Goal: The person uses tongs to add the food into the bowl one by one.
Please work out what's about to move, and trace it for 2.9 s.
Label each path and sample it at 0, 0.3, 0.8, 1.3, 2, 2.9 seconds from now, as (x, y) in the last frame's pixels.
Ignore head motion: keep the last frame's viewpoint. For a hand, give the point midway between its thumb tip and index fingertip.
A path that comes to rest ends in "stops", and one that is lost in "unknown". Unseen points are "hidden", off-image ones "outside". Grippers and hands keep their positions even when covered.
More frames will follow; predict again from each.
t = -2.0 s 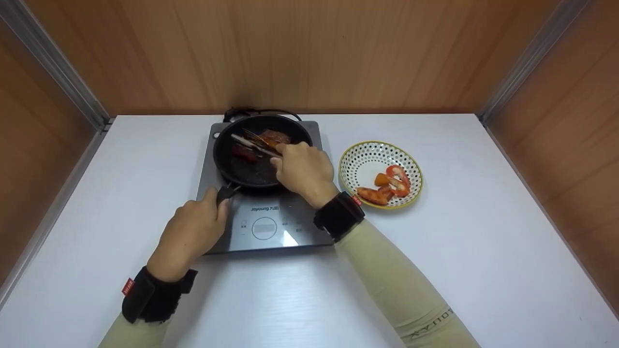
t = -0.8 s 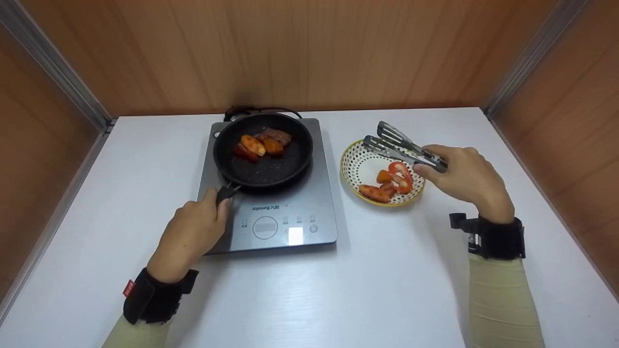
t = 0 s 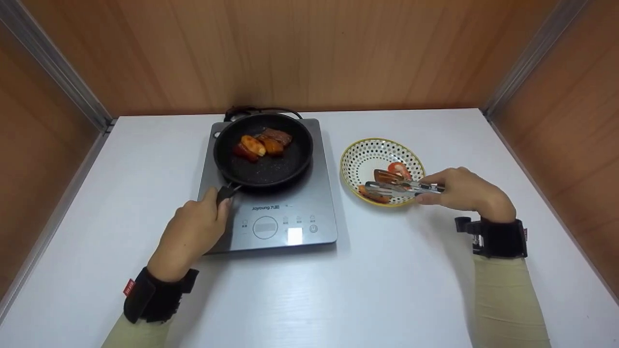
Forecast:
metal tongs: (404, 186) (401, 190) (391, 183) stops
browned chicken wing: (373, 195) (373, 195) (369, 191) (367, 187) (364, 182) (362, 181)
right hand: (411, 193) (409, 196) (399, 190) stops

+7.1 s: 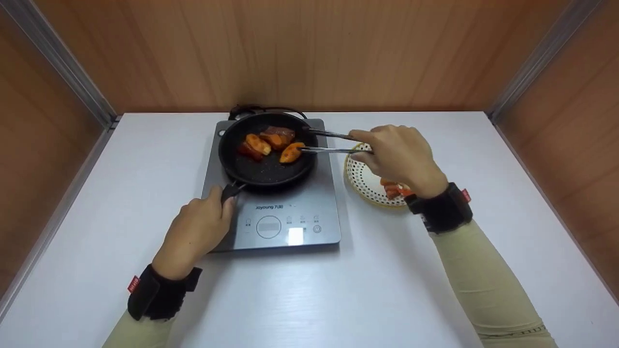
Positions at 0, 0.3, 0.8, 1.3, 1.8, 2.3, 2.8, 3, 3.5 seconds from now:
metal tongs: (336, 143) (387, 147) (425, 163) (435, 173) (427, 174) (425, 170) (427, 169) (426, 169) (420, 159)
red and white shrimp: hidden (402, 172) (402, 172) (402, 172) (400, 169) (398, 164) (396, 164) (395, 164) (386, 152)
right hand: (347, 149) (396, 156) (433, 171) (444, 182) (436, 184) (433, 180) (435, 180) (434, 179) (427, 169)

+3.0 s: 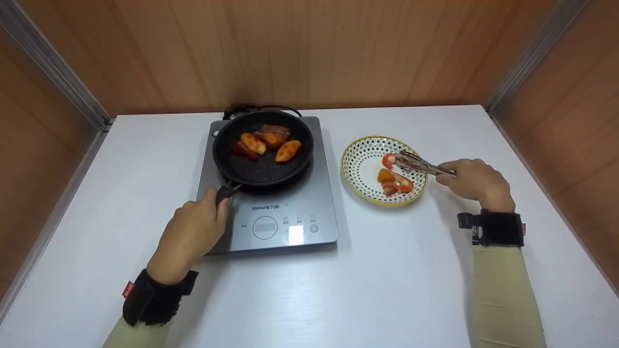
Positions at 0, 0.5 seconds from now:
red and white shrimp: (392, 160) (382, 148)
right hand: (431, 174) (424, 164)

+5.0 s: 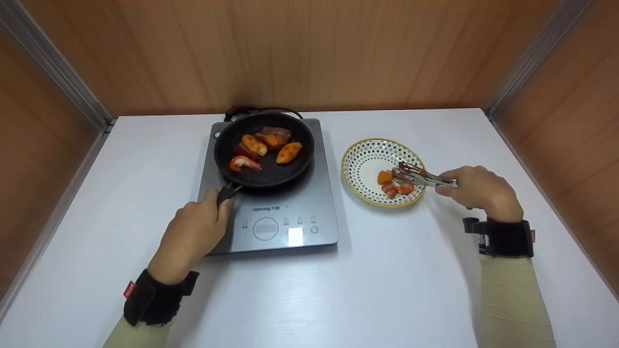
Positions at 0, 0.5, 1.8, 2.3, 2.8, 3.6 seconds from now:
metal tongs: (423, 176) (418, 175) (418, 162) (408, 161) (388, 154) (298, 144)
red and white shrimp: (404, 187) (404, 185) (400, 172) (389, 170) (370, 162) (289, 158)
right hand: (431, 186) (426, 182) (427, 171) (419, 169) (401, 165) (318, 155)

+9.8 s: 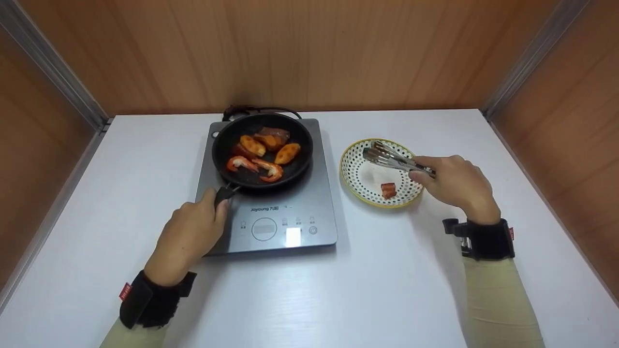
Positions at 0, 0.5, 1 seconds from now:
metal tongs: (397, 159) (364, 157) (293, 166)
small orange food chunk: (376, 151) (342, 149) (268, 163)
right hand: (407, 168) (375, 166) (304, 170)

